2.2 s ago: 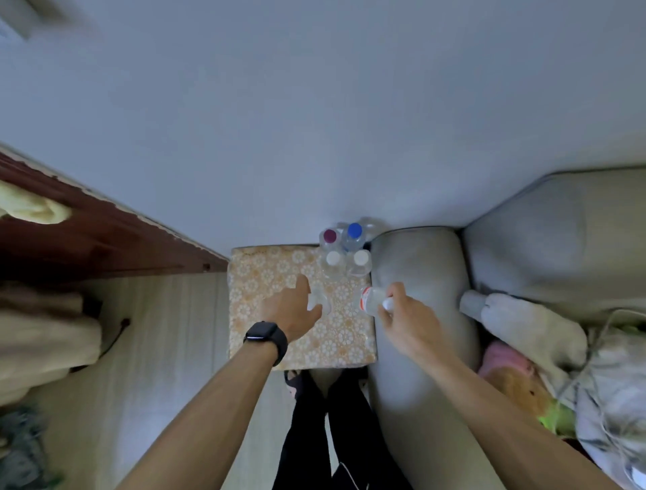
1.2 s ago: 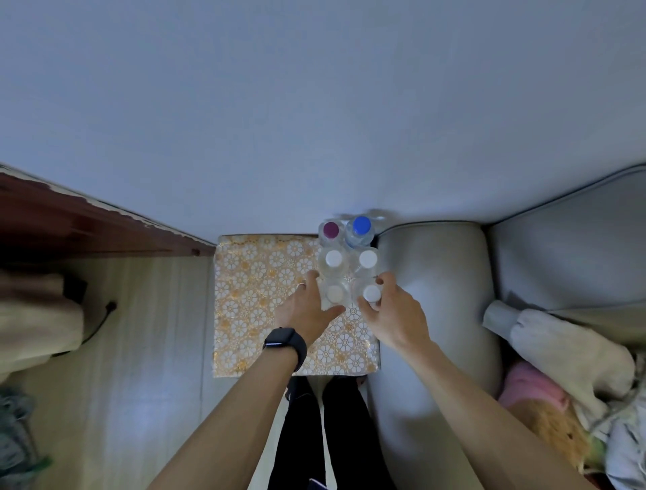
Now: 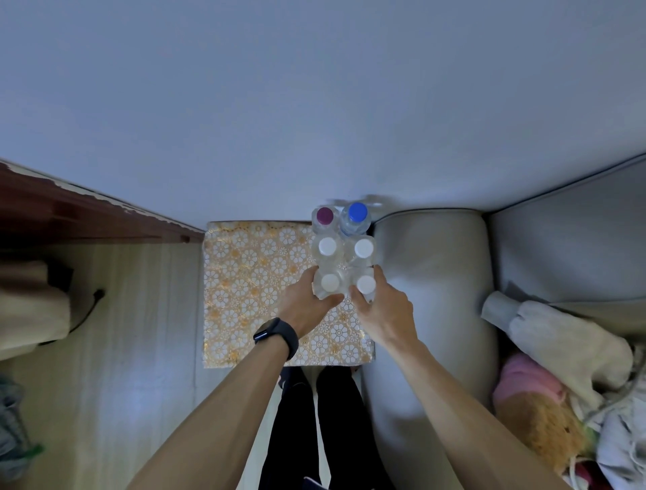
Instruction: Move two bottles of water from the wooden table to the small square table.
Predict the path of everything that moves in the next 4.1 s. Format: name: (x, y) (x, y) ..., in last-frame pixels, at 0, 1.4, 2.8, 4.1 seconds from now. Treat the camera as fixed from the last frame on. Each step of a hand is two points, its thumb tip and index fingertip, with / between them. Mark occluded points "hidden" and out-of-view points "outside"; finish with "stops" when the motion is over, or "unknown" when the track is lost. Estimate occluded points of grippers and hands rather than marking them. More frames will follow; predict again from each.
clear water bottle with white cap: (363, 283) outside hidden hidden
left hand: (343, 295)/(321, 269) outside unknown
right hand: (353, 283)/(371, 265) outside/(70, 486) unknown

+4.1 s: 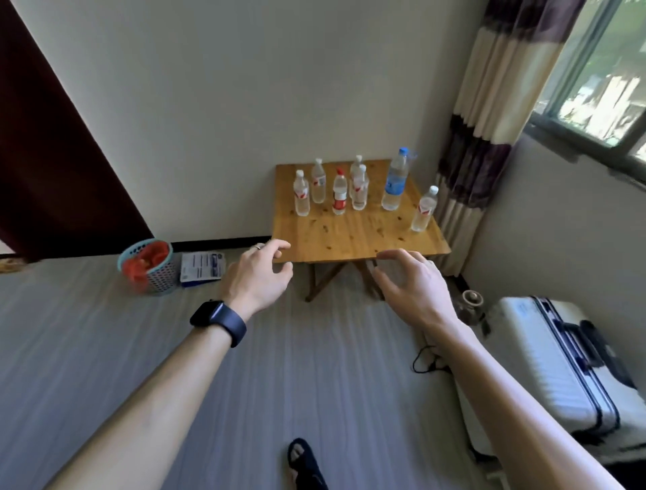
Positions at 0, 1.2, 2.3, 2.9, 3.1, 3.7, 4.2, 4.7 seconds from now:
clear water bottle with white cap: (301, 194) (303, 186) (301, 210) (321, 213) (337, 211) (419, 273) outside outside
clear water bottle with white cap: (318, 182) (318, 182) (322, 191) (346, 201) (362, 200) (431, 277) outside hidden
left hand: (289, 265)/(290, 249) (306, 161)/(300, 155) (305, 180)/(297, 180) (324, 183)/(317, 181) (340, 181)/(334, 178) (422, 240)/(426, 232) outside unknown
right hand: (376, 269)/(379, 254) (334, 153)/(337, 148) (321, 171)/(326, 170) (347, 180)/(354, 181) (363, 179)/(370, 179) (437, 253)/(442, 261) outside unknown

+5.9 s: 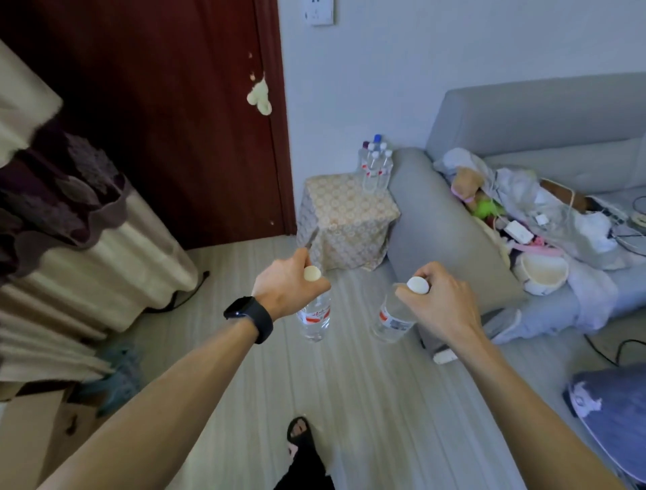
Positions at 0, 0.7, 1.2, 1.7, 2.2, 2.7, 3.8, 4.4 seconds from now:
clear water bottle with white cap: (314, 306) (352, 174) (366, 154) (374, 155) (379, 165) (381, 165) (379, 171) (382, 153)
clear water bottle with white cap: (398, 313) (397, 171) (401, 142) (398, 144) (394, 157) (393, 161) (391, 167) (395, 145)
left hand: (324, 281)/(304, 275) (357, 163)/(346, 161) (371, 146)/(361, 145) (378, 152)/(370, 152) (383, 165)/(375, 165) (385, 165)/(377, 164) (384, 169)/(375, 170) (379, 152)/(372, 152)
right hand: (401, 289)/(418, 288) (399, 158)/(410, 159) (402, 134)/(411, 133) (401, 142)/(407, 140) (394, 156)/(398, 156) (390, 161)/(394, 160) (388, 164)/(396, 169) (395, 141)/(395, 144)

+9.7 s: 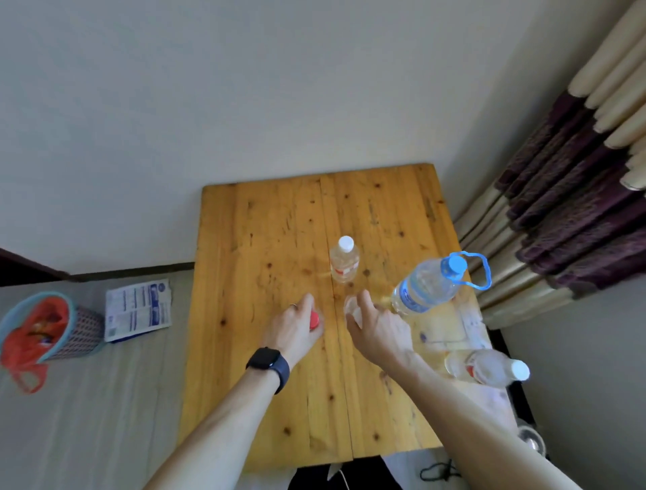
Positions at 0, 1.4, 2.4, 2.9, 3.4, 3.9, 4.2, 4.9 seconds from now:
water bottle with red cap: (314, 320) outside hidden hidden hidden hidden hidden hidden
clear water bottle with white cap: (353, 310) outside hidden hidden hidden hidden hidden hidden

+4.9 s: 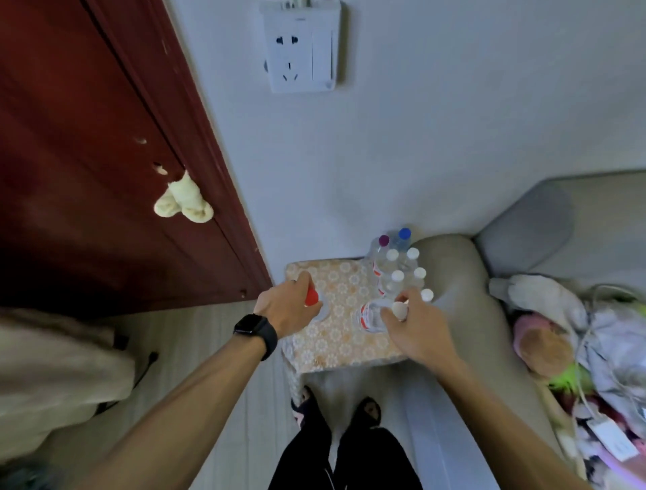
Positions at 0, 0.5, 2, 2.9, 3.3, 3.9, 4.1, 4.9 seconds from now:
water bottle with red cap: (316, 304) (337, 261) (343, 247) (343, 247) (343, 247) hidden hidden hidden
clear water bottle with white cap: (381, 314) (363, 260) (364, 243) (364, 243) (364, 243) hidden hidden hidden
left hand: (322, 297)/(307, 286) (340, 258)/(330, 252) (345, 261)/(334, 247) (272, 313)/(264, 301) outside unknown
right hand: (384, 307)/(399, 306) (367, 253)/(377, 249) (364, 249)/(366, 234) (331, 287)/(322, 281) outside unknown

